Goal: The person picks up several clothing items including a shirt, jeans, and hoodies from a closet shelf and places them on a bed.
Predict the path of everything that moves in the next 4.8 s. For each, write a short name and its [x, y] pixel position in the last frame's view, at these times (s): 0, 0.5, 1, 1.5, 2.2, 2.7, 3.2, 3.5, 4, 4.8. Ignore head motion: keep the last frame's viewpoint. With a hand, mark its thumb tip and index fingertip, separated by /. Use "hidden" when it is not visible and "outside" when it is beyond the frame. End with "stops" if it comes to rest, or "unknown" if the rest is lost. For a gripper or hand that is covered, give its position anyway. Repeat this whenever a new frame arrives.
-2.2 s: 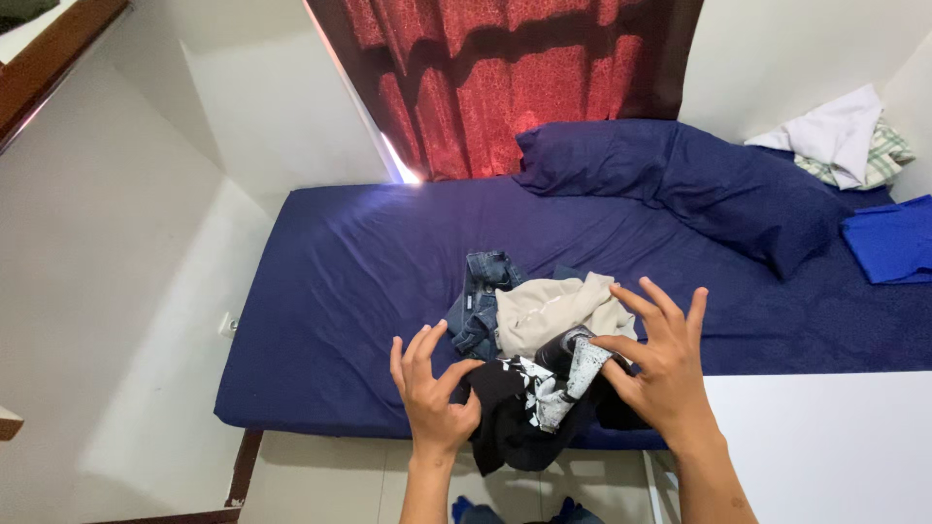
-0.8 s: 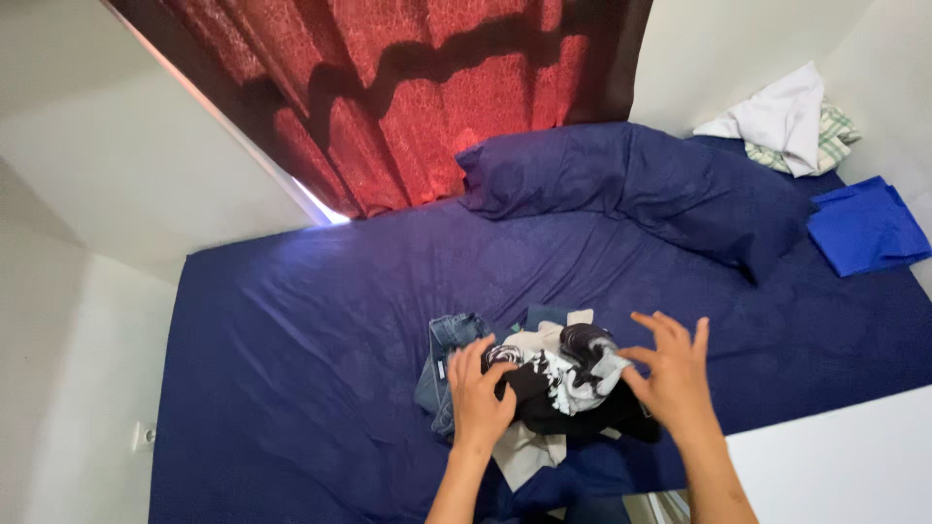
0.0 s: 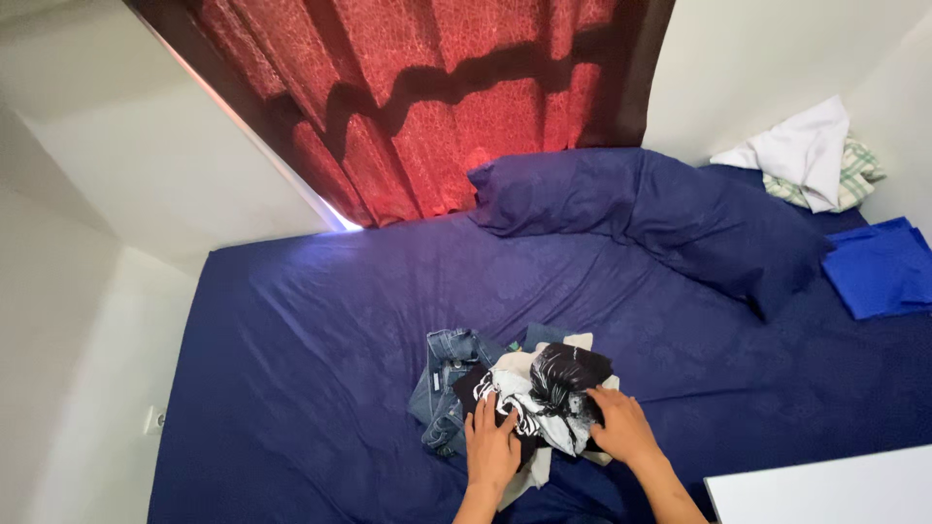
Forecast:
left hand: [512, 437]/[513, 412] [538, 404]/[528, 379] [509, 415]/[493, 392] [454, 458]/[426, 439] outside outside outside [160, 512]/[89, 512] outside outside
right hand: [594, 425]/[590, 389] [594, 373]/[597, 347] [571, 365]/[570, 339] [507, 388]/[498, 360] [398, 474]/[386, 444] outside/[312, 501] [271, 492]/[259, 466] [201, 436]/[190, 417] [3, 411]/outside outside

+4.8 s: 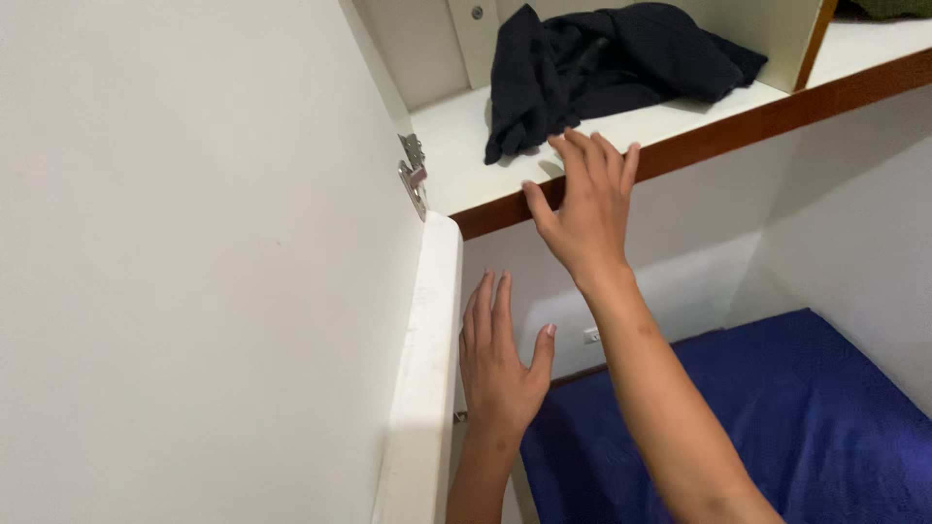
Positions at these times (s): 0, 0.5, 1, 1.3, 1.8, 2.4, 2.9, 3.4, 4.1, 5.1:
charcoal black garment: [604, 65] [600, 57] [561, 110] [560, 181] [551, 202] [552, 214] [553, 230] [561, 274] [604, 420] outside
left hand: [548, 329]/[503, 275] [530, 330]/[490, 281] [531, 335]/[493, 286] [547, 328]/[494, 274] [524, 309]/[507, 278] [509, 299]/[485, 256] [538, 302]/[485, 259] [532, 305]/[517, 273] [515, 376]/[475, 321] outside
right hand: [529, 186]/[551, 143] [517, 142]/[521, 134] [549, 191]/[553, 190] [573, 259]/[585, 260] [590, 276]/[568, 243] [568, 210]/[585, 135] [581, 190]/[583, 183] [621, 208]/[629, 206] [713, 377]/[721, 371] outside

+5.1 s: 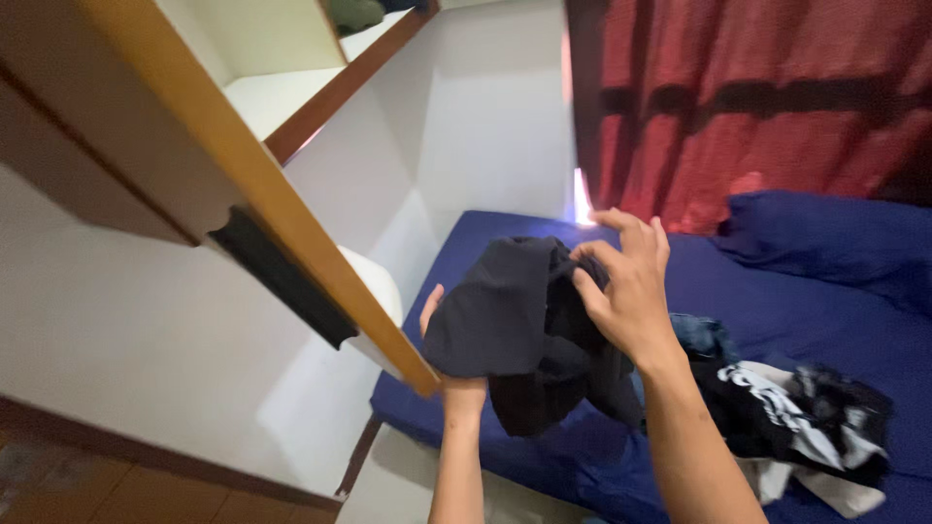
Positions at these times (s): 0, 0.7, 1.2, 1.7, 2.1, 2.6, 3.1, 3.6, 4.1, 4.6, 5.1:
charcoal black garment: [527, 327] [632, 383] [732, 396] [814, 380] [744, 317] [642, 254] [612, 305] [611, 340] [612, 348] [591, 325] [591, 325]
left hand: [479, 312]/[440, 285] [586, 366]/[542, 321] [670, 369]/[648, 330] [740, 346]/[742, 318] [696, 290]/[675, 247] [619, 246]/[595, 206] [585, 299]/[569, 273] [578, 349]/[566, 327] [572, 349]/[566, 328] [542, 345]/[529, 325] [633, 360]/[641, 335]
right hand: [577, 276]/[578, 258] [720, 382]/[729, 363] [849, 404]/[866, 389] outside [850, 350]/[864, 336] [713, 273]/[722, 259] [646, 324]/[654, 318] [635, 359]/[632, 350] [669, 377]/[671, 368] [713, 410]/[720, 398] [721, 418]/[736, 404]

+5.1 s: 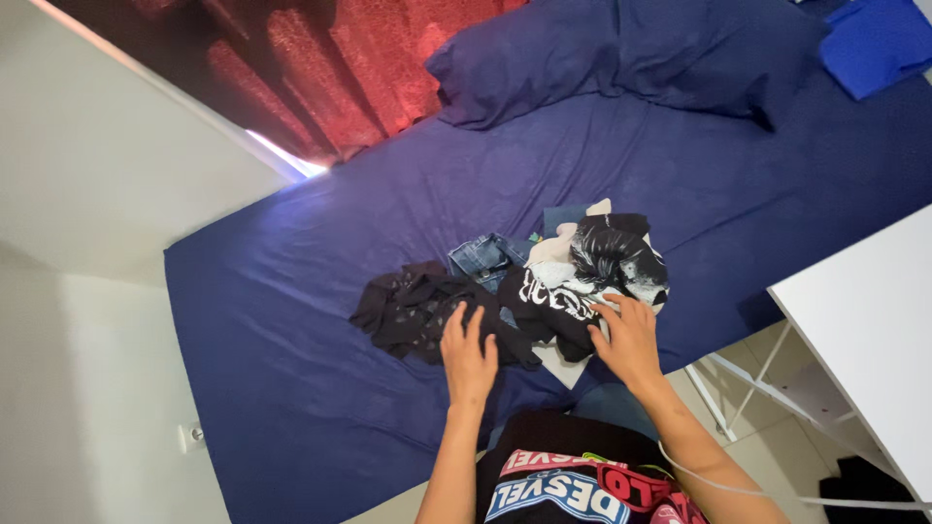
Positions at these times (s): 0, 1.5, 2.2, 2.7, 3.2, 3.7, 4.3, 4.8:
black T-shirt with white print: [585, 284] [595, 253] [608, 275] [621, 303] [624, 337] [630, 357] [644, 357] [667, 363]
left hand: [491, 337]/[479, 308] [550, 280]/[552, 266] [577, 308]/[562, 269] [563, 305]/[556, 298] [552, 325]/[550, 311] [616, 357]/[568, 308] [527, 324]/[519, 312] [515, 306]/[505, 300]
right hand: [591, 329]/[594, 306] [595, 288]/[599, 268] [605, 276]/[604, 272] [565, 357]/[589, 277] [626, 315]/[622, 287] [621, 307]/[626, 285] [718, 282]/[702, 255] [798, 255]/[791, 238]

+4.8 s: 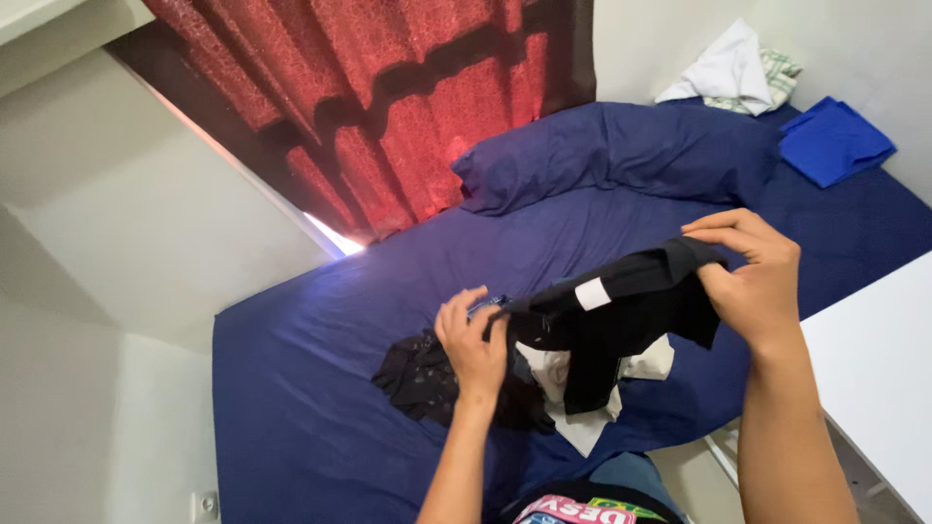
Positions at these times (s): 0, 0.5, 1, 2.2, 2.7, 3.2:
black T-shirt with white print: [604, 320] [631, 350] [704, 424] outside outside outside
left hand: [505, 315]/[497, 309] [496, 298]/[499, 287] [566, 328]/[570, 315] outside outside outside
right hand: [699, 252]/[690, 239] [803, 310]/[797, 293] outside outside outside outside

